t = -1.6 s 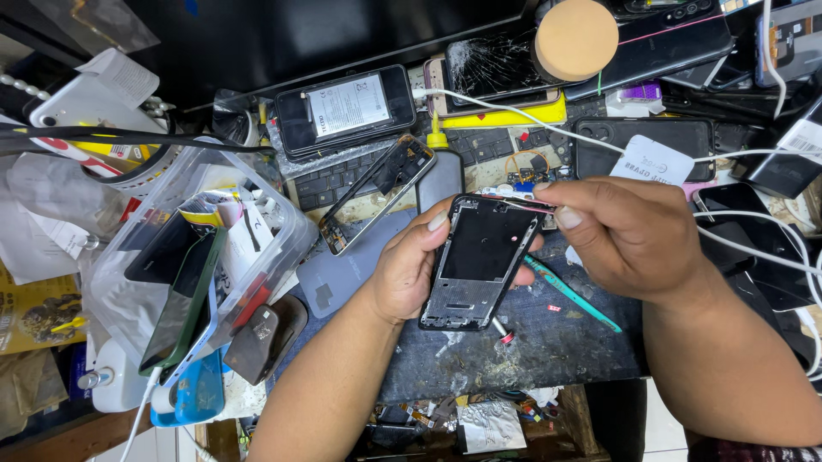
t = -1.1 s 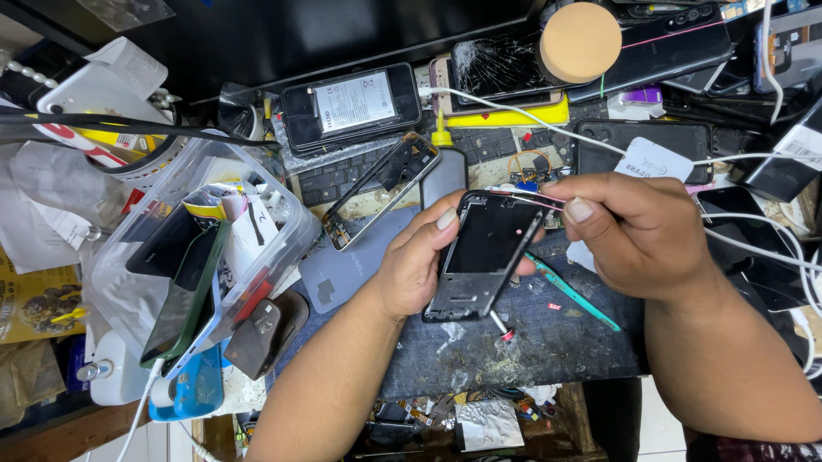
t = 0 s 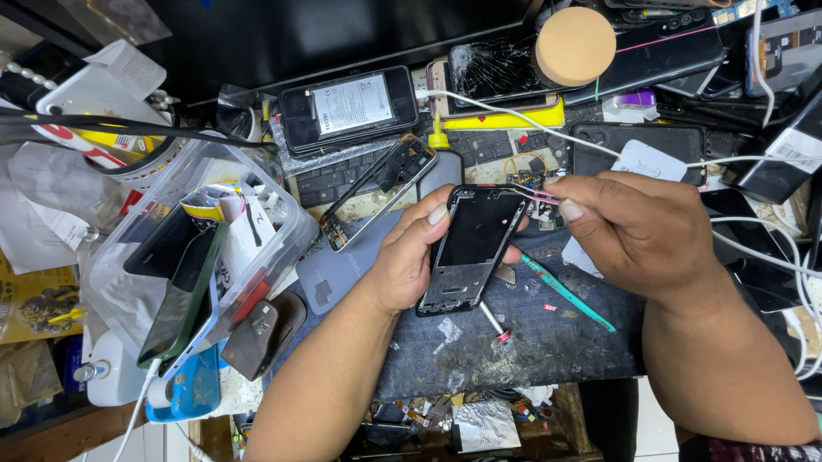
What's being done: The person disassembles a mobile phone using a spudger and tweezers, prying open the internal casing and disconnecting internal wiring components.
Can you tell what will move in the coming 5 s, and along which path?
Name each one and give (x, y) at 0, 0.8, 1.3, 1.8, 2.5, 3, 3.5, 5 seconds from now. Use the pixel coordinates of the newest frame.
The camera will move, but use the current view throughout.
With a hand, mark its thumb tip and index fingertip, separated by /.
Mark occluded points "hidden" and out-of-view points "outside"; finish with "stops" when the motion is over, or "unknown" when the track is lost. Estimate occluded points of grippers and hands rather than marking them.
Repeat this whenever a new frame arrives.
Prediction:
black opened phone chassis: (471, 249) (473, 256) (469, 256) (471, 257) (470, 255) (471, 254) (472, 249) (437, 223)
pink tweezers: (550, 198) (541, 204) (541, 205) (538, 205) (539, 204) (531, 206) (535, 207) (479, 323)
left hand: (444, 209)/(498, 202) (441, 204)/(512, 206) (437, 204)/(507, 197) (441, 207)/(509, 200) (442, 208)/(508, 199) (446, 208)/(506, 198) (451, 219)/(495, 211) (373, 188)/(433, 143)
right hand: (564, 200)/(555, 184) (555, 201)/(545, 189) (556, 203)/(548, 187) (552, 205)/(542, 189) (556, 201)/(549, 187) (548, 205)/(540, 192) (550, 206)/(543, 189) (494, 312)/(492, 298)

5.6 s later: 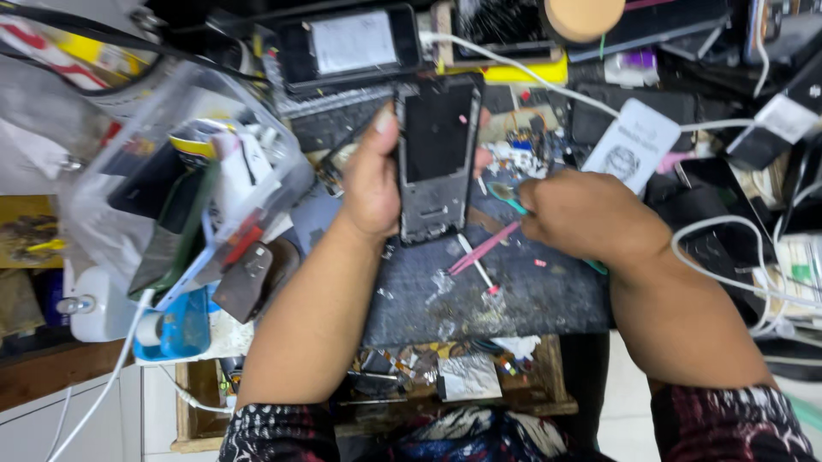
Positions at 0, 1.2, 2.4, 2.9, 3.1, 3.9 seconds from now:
black opened phone chassis: (438, 157) (465, 158) (472, 168) (463, 176) stops
teal toothbrush-like tool: (519, 205) (491, 121) (531, 97) (549, 102) (551, 102) (517, 114)
left hand: (381, 108)/(450, 86) (434, 153)/(456, 126) (421, 149)/(468, 97) (403, 129)/(494, 110) (406, 130)/(491, 111) (426, 151)/(461, 107)
right hand: (527, 224)/(539, 210) (493, 151)/(488, 119) (518, 127)/(511, 95) (538, 123)/(530, 97) (547, 120)/(539, 94) (513, 137)/(509, 105)

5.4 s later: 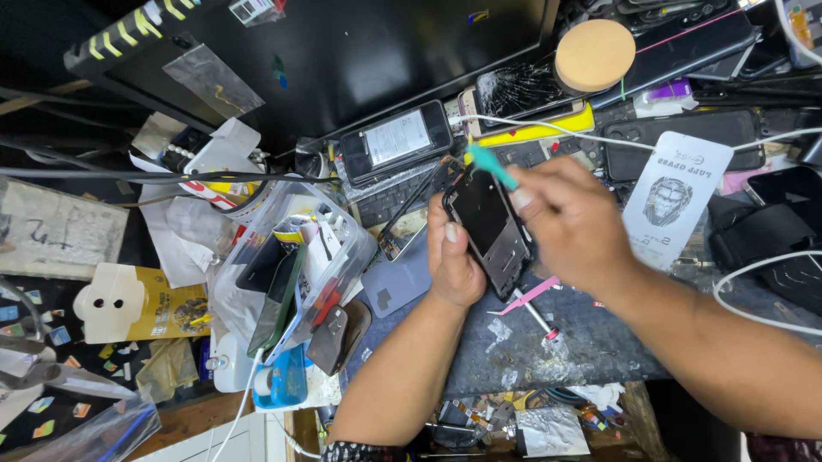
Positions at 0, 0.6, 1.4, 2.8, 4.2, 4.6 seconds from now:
black opened phone chassis: (489, 230) (493, 248) (499, 247) (499, 248) (499, 250) (486, 232)
teal toothbrush-like tool: (506, 178) (556, 182) (546, 196) (542, 204) (554, 194) (560, 200)
left hand: (454, 228)/(477, 188) (436, 227)/(511, 195) (445, 218)/(513, 189) (477, 235)/(506, 225) (456, 224)/(513, 194) (492, 264)/(491, 212)
right hand: (523, 196)/(514, 171) (566, 203)/(558, 180) (556, 208)/(550, 188) (558, 208)/(547, 193) (569, 197)/(561, 181) (574, 207)/(563, 188)

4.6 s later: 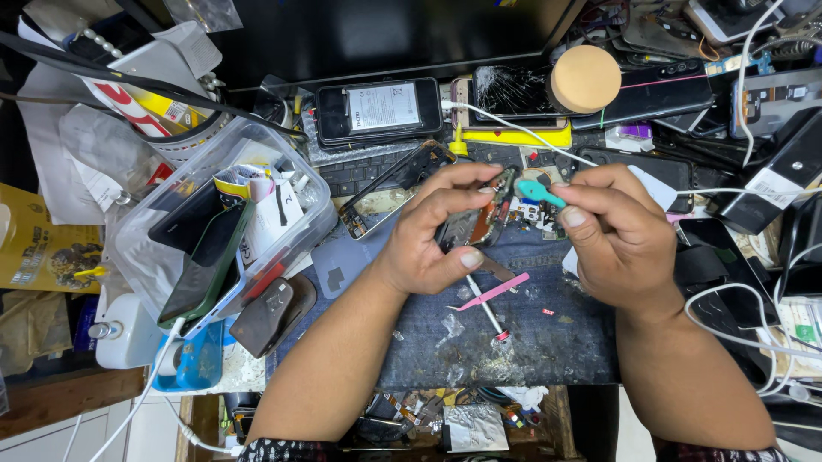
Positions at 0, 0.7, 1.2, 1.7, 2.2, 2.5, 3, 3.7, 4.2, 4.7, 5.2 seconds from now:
black opened phone chassis: (478, 218) (477, 222) (478, 218) (477, 215) (483, 224) (490, 230) (491, 230) (487, 227) (488, 228) (484, 226) (446, 210)
teal toothbrush-like tool: (552, 199) (528, 224) (544, 211) (544, 204) (563, 225) (552, 229) (548, 227) (544, 225) (541, 235) (558, 227) (548, 240)
left hand: (478, 252)/(487, 199) (481, 256)/(487, 201) (480, 250)/(484, 198) (478, 248)/(483, 198) (494, 293)/(483, 185) (504, 293)/(493, 188) (504, 286)/(496, 190) (503, 279)/(491, 186) (504, 280)/(493, 186) (488, 282)/(484, 183) (427, 248)/(422, 157)
right hand: (564, 208)/(558, 187) (537, 237)/(533, 215) (554, 221)/(549, 202) (551, 211)/(548, 191) (564, 231)/(555, 210) (562, 235)/(545, 221) (549, 231)/(544, 210) (542, 233)/(546, 210) (537, 242)/(539, 219) (543, 236)/(549, 214) (548, 247)/(556, 243)

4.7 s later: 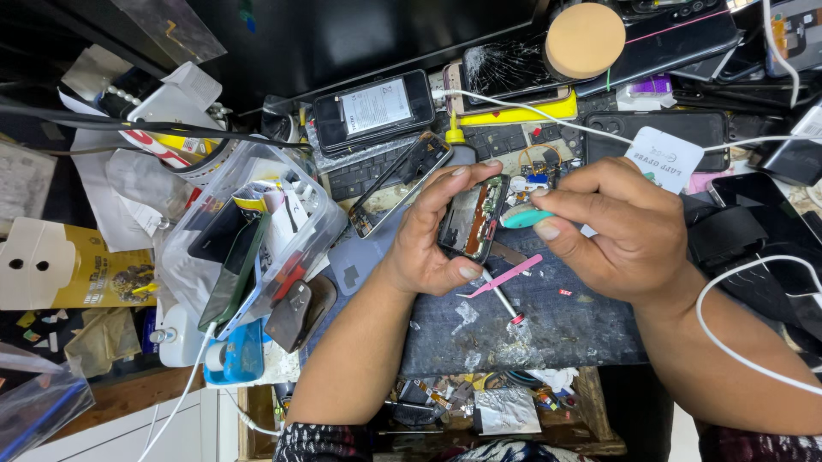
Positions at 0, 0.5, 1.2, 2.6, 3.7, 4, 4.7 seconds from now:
black opened phone chassis: (471, 218) (435, 204) (449, 237) (463, 250) stops
pink tweezers: (505, 277) (505, 277) (591, 266) (546, 306) (551, 310) (556, 309) (561, 307)
teal toothbrush-like tool: (536, 216) (551, 223) (571, 223) stops
left hand: (481, 273)/(466, 174) (414, 246)/(408, 153) (466, 295)/(451, 185) (476, 301)/(470, 197) (488, 299)/(463, 199) (493, 304)/(450, 203) (497, 294)/(453, 198)
right hand: (534, 223)/(537, 199) (555, 229)/(564, 224) (590, 298)/(568, 263) (536, 305)/(540, 287) (538, 302)/(543, 284) (543, 302)/(544, 280) (549, 306)/(556, 290)

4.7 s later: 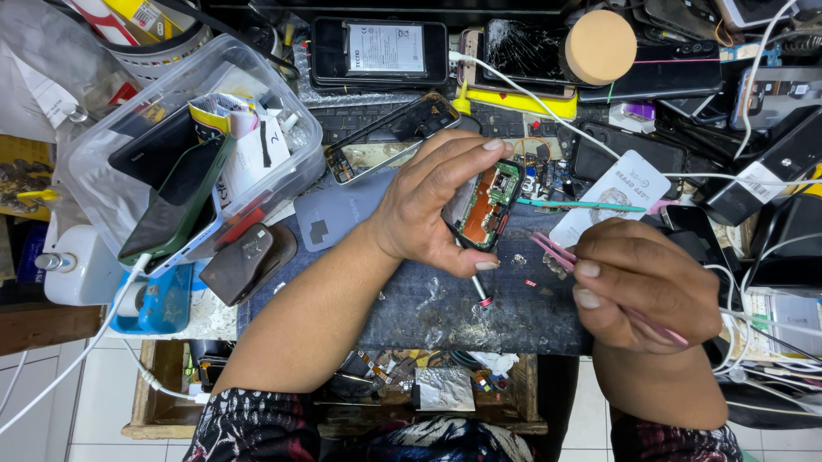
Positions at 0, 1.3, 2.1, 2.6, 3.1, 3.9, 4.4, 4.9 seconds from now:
pink tweezers: (593, 280) (562, 284) (555, 277) (552, 277) (584, 280) stops
right hand: (576, 278)/(584, 263) (554, 289)/(561, 275) (547, 283)/(555, 266) (540, 282)/(549, 270) (565, 282)/(576, 264) (557, 281)/(565, 263) stops

